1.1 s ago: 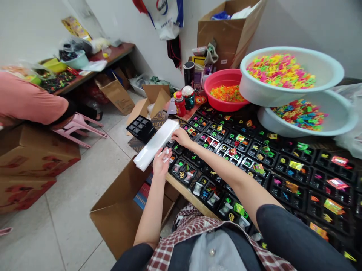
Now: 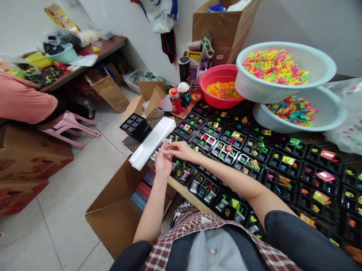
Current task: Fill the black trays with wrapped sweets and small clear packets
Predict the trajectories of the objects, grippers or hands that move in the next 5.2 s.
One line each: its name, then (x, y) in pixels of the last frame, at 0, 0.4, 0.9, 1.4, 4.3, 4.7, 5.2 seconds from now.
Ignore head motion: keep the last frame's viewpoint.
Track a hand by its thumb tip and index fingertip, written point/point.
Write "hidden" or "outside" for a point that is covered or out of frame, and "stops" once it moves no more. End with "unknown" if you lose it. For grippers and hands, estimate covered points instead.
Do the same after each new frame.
small bunch of clear packets: (166, 148) (167, 139) hidden hidden hidden hidden hidden
large handful of clear packets: hidden hidden hidden hidden outside (350, 242) (304, 229)
left hand: (161, 146)/(167, 142) (169, 141)/(168, 137) (165, 141)/(166, 139) (181, 129)/(180, 129) outside (361, 241)/outside (312, 233)/(318, 225)
right hand: (166, 151)/(165, 150) (186, 146)/(183, 147) (194, 152)/(193, 149) outside/(361, 266) outside outside outside

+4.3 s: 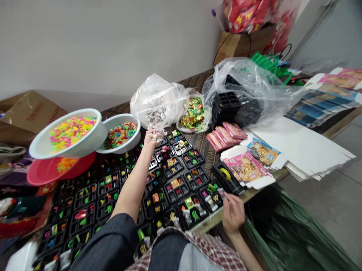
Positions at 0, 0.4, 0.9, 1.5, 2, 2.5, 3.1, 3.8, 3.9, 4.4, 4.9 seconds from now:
large handful of clear packets: (157, 135) (172, 191) (163, 210) (164, 215) (165, 215) (168, 217) (165, 219) (148, 224) (148, 227) (135, 237) (137, 240)
small clear packet: hidden hidden hidden hidden hidden hidden hidden (174, 191) (173, 195) (153, 204) (162, 202)
left hand: (157, 128)/(156, 129) (172, 187)/(173, 179) (164, 207)/(165, 196) (166, 211)/(169, 199) (165, 212)/(168, 199) (170, 214)/(173, 200) (168, 214)/(169, 207) (150, 218)/(152, 208) (149, 220)/(150, 212) (136, 230)/(138, 219) (140, 232)/(140, 223)
right hand: (225, 198)/(222, 191) (182, 202)/(182, 189) (194, 177)/(193, 180) (172, 201)/(172, 196) (205, 171)/(203, 173) (176, 193)/(177, 190) (184, 182)/(183, 183) (169, 190)/(170, 191) (164, 194)/(166, 193) (149, 204)/(151, 206) (145, 212)/(145, 207)

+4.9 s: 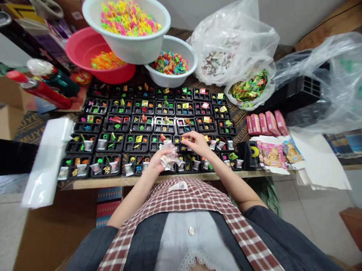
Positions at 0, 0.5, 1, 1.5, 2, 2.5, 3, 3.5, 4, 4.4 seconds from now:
large handful of clear packets: (169, 156) (164, 158) (166, 161) (163, 163) (148, 168) (134, 164) (120, 162) (107, 163) (106, 157) (92, 156)
small clear packet: (192, 142) (196, 144) (200, 146) (200, 146) (200, 146) (200, 146) (200, 146) (200, 146) (200, 146) hidden
small clear packet: hidden hidden (166, 141) (160, 144) (153, 142) hidden hidden hidden hidden hidden
small clear packet: hidden hidden hidden hidden hidden (142, 142) (133, 146) (129, 145) hidden hidden
left hand: (174, 152)/(173, 147) (170, 154)/(169, 149) (173, 156)/(171, 151) (167, 157)/(166, 154) (150, 158)/(150, 152) (135, 154)/(134, 148) (116, 152)/(114, 148) (101, 153)/(98, 149) (99, 150)/(96, 147) (84, 151)/(80, 149)
right hand: (180, 141)/(180, 138) (177, 140)/(178, 141) (167, 136)/(167, 140) (156, 147)/(157, 147) (149, 141)/(151, 141) (142, 142)/(143, 146) (130, 147)/(132, 146) (130, 143)/(126, 145) (107, 161)/(104, 159) (98, 155)/(98, 155)

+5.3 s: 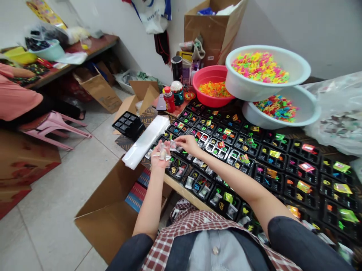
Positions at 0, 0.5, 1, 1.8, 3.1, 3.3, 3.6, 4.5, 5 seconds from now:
large handful of clear packets: (163, 152) (153, 155) (171, 149) (161, 150) (149, 159) (149, 158) (155, 157) (168, 161) (195, 164)
small clear packet: (173, 145) (162, 133) hidden hidden hidden hidden hidden hidden hidden
left hand: (160, 144)/(160, 140) (153, 145)/(154, 141) (171, 139)/(171, 138) (158, 141)/(160, 138) (144, 151)/(146, 147) (144, 151)/(147, 146) (152, 149)/(154, 145) (167, 152)/(170, 148) (198, 151)/(199, 149)
right hand: (173, 142)/(172, 142) (159, 135)/(161, 133) (168, 144)/(167, 143) (168, 120)/(167, 122) (163, 129)/(164, 129) (176, 121)/(178, 123) (194, 129)/(192, 133) (190, 144)/(189, 146) (199, 155)/(196, 149)

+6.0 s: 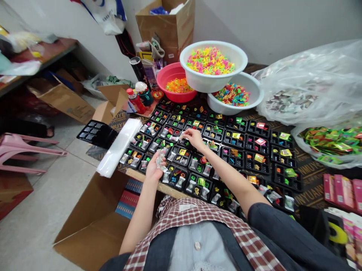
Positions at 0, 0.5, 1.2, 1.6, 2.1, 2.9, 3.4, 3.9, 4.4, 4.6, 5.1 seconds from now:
large handful of clear packets: (161, 161) (174, 161) (164, 163) (179, 161) (179, 160) (190, 156) (205, 154) (198, 156) (204, 153) (204, 156) (215, 162)
left hand: (159, 153)/(160, 150) (178, 155)/(176, 151) (166, 152)/(165, 152) (183, 151)/(180, 151) (184, 148)/(182, 149) (188, 145)/(190, 146) (204, 148)/(204, 145) (199, 148)/(199, 146) (206, 148)/(204, 144) (207, 150)/(205, 146) (221, 156)/(218, 153)
right hand: (182, 136)/(182, 137) (176, 142)/(175, 141) (175, 145)/(174, 147) (182, 152)/(181, 152) (195, 138)/(194, 137) (201, 140)/(202, 141) (215, 147)/(212, 148) (212, 146)/(213, 143) (229, 148)/(225, 148) (227, 150)/(227, 150) (230, 151)/(226, 152)

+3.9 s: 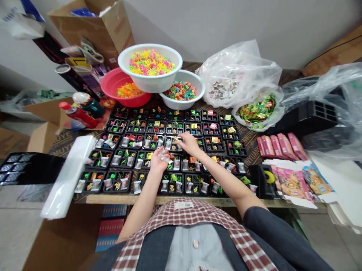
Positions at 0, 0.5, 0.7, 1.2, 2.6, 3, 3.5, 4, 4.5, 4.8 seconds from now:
large handful of clear packets: (164, 156) (169, 152) (169, 154) (179, 157) hidden hidden hidden hidden hidden hidden
small clear packet: hidden hidden hidden (186, 146) (209, 143) stops
handful of clear packets: hidden hidden hidden hidden hidden hidden (223, 93) (231, 92) (197, 136) (185, 158)
left hand: (163, 148)/(162, 146) (169, 146)/(166, 143) (170, 148)/(168, 145) (183, 149)/(180, 148) (191, 154)/(187, 145) (190, 147)/(186, 141) (188, 139)/(186, 137) (189, 139)/(188, 137) (187, 131)/(197, 136) (193, 152)/(197, 149)
right hand: (175, 143)/(175, 139) (188, 140)/(185, 141) (190, 142)/(189, 143) (188, 143)/(186, 144) (210, 137)/(211, 139) (218, 99)/(221, 94) (217, 97)/(217, 91) (226, 84)/(229, 83) (196, 138)/(197, 134) (190, 162)/(184, 158)

